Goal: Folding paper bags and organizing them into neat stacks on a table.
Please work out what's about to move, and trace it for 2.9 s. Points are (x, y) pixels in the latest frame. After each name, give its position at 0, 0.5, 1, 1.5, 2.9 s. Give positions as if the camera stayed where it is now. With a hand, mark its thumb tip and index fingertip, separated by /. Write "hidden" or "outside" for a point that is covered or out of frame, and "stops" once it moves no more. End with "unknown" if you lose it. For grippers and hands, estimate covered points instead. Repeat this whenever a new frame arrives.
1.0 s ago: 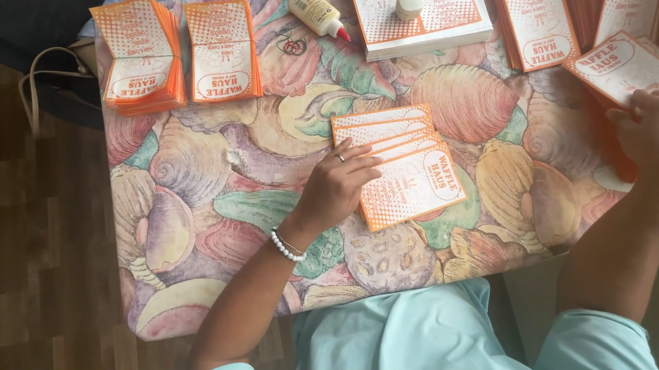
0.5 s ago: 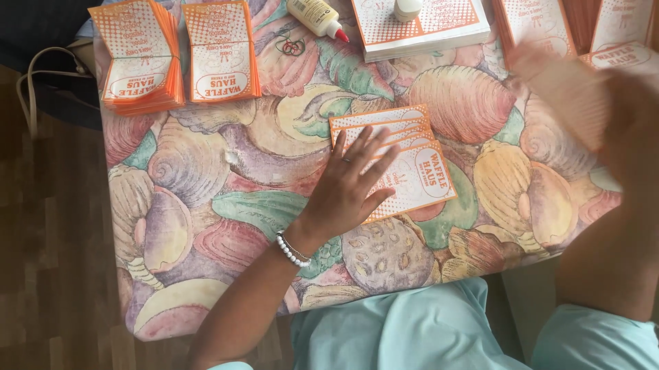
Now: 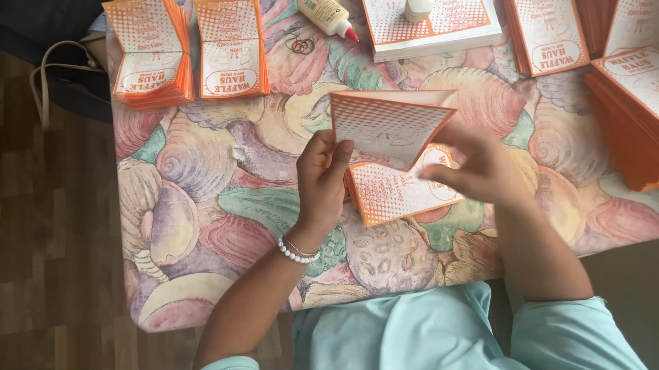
orange and white printed paper bag: (393, 127) (371, 145) (396, 149) (413, 168) (415, 164)
orange and white printed paper bag: hidden hidden (396, 145) (295, 88) (319, 95)
left hand: (349, 142)/(353, 140) (346, 153)/(334, 99) (348, 140)/(345, 124) (253, 102)/(249, 93) (279, 111)/(274, 103)
right hand: (415, 173)/(420, 126) (406, 174)/(419, 164) (434, 131)/(451, 80) (454, 130)/(445, 123) (474, 145)/(433, 139)

